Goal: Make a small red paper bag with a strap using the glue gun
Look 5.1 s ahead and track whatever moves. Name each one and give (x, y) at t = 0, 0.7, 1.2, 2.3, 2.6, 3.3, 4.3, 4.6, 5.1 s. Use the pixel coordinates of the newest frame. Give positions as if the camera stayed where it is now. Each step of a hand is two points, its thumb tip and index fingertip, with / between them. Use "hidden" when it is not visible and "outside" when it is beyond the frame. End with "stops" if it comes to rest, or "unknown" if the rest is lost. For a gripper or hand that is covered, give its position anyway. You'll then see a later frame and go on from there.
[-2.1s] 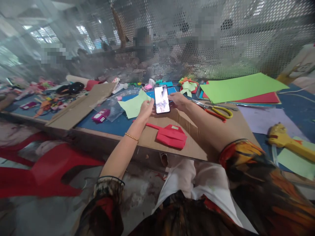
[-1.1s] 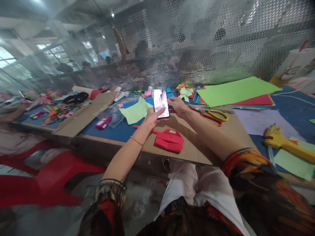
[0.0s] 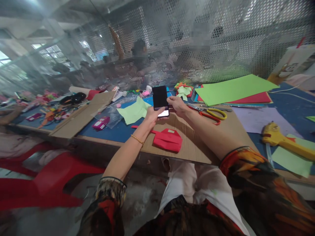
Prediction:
black smartphone: (160, 102) (161, 105) hidden (166, 119) stops
red paper bag with strap: (168, 140) (168, 140) (168, 140) (166, 144) (167, 144) (176, 152) hidden outside outside
left hand: (227, 101)/(223, 100) (211, 91)/(214, 99) (202, 94)/(204, 104) (224, 134)/(216, 125) (221, 133)/(216, 125) (227, 141)/(218, 122) (264, 180)/(266, 166) (265, 174)/(263, 160) (271, 201)/(265, 183)

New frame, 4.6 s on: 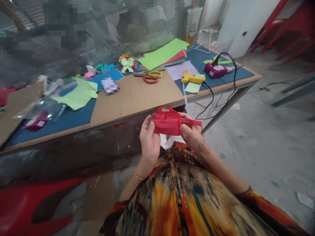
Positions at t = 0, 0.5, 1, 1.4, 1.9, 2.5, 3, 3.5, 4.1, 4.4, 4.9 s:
red paper bag with strap: (167, 123) (178, 129) (183, 145) (182, 148) (181, 152) (182, 155) (181, 158) (180, 160) stops
left hand: (209, 115)/(209, 110) (215, 128)/(211, 121) (227, 131)/(230, 133) (225, 133)/(226, 139) (225, 134)/(228, 139) (227, 139)/(227, 149) (227, 141)/(219, 147) (227, 143)/(218, 145) stops
right hand: (237, 116)/(230, 110) (236, 120)/(235, 113) (232, 128)/(230, 124) (236, 127)/(231, 127) (237, 129)/(233, 132) (236, 136)/(243, 139) (236, 139)/(239, 137) (232, 143)/(237, 142) (229, 149)/(236, 142) (229, 148)/(237, 142) (233, 139)/(237, 144)

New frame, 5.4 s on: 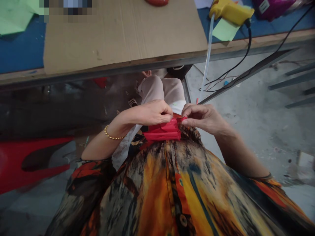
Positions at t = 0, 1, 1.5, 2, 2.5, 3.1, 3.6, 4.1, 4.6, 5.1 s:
left hand: (225, 113)/(219, 115) (223, 113)/(218, 113) (224, 114)/(218, 116) (225, 116)/(219, 117) (226, 116)/(220, 117) (223, 120)/(223, 122) (224, 121)/(221, 120) (224, 115)/(223, 120) (224, 114)/(221, 118) (230, 104)/(226, 107)
right hand: (240, 119)/(242, 119) (233, 115)/(238, 113) (228, 119)/(235, 116) (227, 120)/(235, 116) (228, 118)/(236, 116) (235, 108)/(239, 112) (231, 118)/(235, 119) (233, 117)/(236, 120) (233, 118)/(236, 119) (232, 114)/(237, 116)

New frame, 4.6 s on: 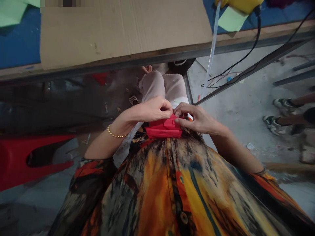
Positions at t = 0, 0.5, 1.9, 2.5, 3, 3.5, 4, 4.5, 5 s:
red paper bag with strap: (165, 128) (164, 124) (158, 117) (160, 121) (161, 121) (162, 118) (165, 117) (164, 117) (161, 119)
left hand: (225, 110)/(222, 115) (231, 100)/(227, 104) (223, 106)/(218, 104) (220, 115)/(219, 111) (220, 117)/(221, 111) (219, 118)/(219, 106) (220, 116)/(219, 102) (221, 116)/(218, 98) (218, 116)/(217, 101)
right hand: (234, 115)/(237, 116) (233, 111)/(238, 113) (228, 108)/(223, 111) (224, 115)/(225, 114) (226, 115)/(227, 114) (229, 114)/(229, 112) (227, 114)/(229, 113) (229, 116)/(229, 113) (229, 112)/(225, 113)

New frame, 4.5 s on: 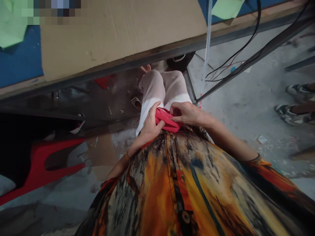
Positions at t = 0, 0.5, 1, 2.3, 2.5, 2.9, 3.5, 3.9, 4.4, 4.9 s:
red paper bag with strap: (167, 121) (164, 123) (164, 122) (161, 115) (156, 112) (158, 114) (160, 119) (161, 123) stops
left hand: (223, 115)/(218, 97) (219, 115)/(217, 100) (219, 114)/(216, 97) (214, 108)/(208, 93) (212, 106)/(205, 91) (214, 108)/(207, 92) (216, 112)/(211, 93) (218, 113)/(214, 98) unknown
right hand: (231, 114)/(230, 112) (230, 110)/(226, 112) (224, 109)/(224, 111) (231, 91)/(229, 98) (234, 104)/(231, 105) (231, 106)/(234, 108) (224, 103)/(227, 107) (219, 100)/(227, 107) (221, 100)/(228, 105) (221, 96)/(230, 103)

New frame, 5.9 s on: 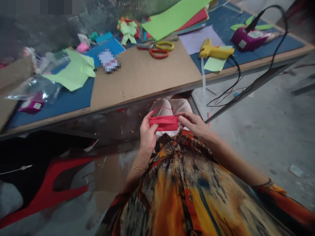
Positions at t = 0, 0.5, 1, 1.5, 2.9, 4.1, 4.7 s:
red paper bag with strap: (164, 123) (173, 124) (175, 123) (174, 125) (173, 128) (170, 133) (170, 133)
left hand: (217, 119)/(212, 106) (225, 122)/(220, 108) (222, 117)/(217, 109) (224, 122)/(217, 109) (223, 113)/(220, 104) (222, 112)/(222, 105) (224, 111)/(218, 98)
right hand: (235, 109)/(233, 112) (231, 115)/(237, 116) (238, 108)/(237, 114) (237, 118)/(236, 112) (234, 113)/(231, 105) (232, 120)/(228, 120) (231, 120)/(228, 119)

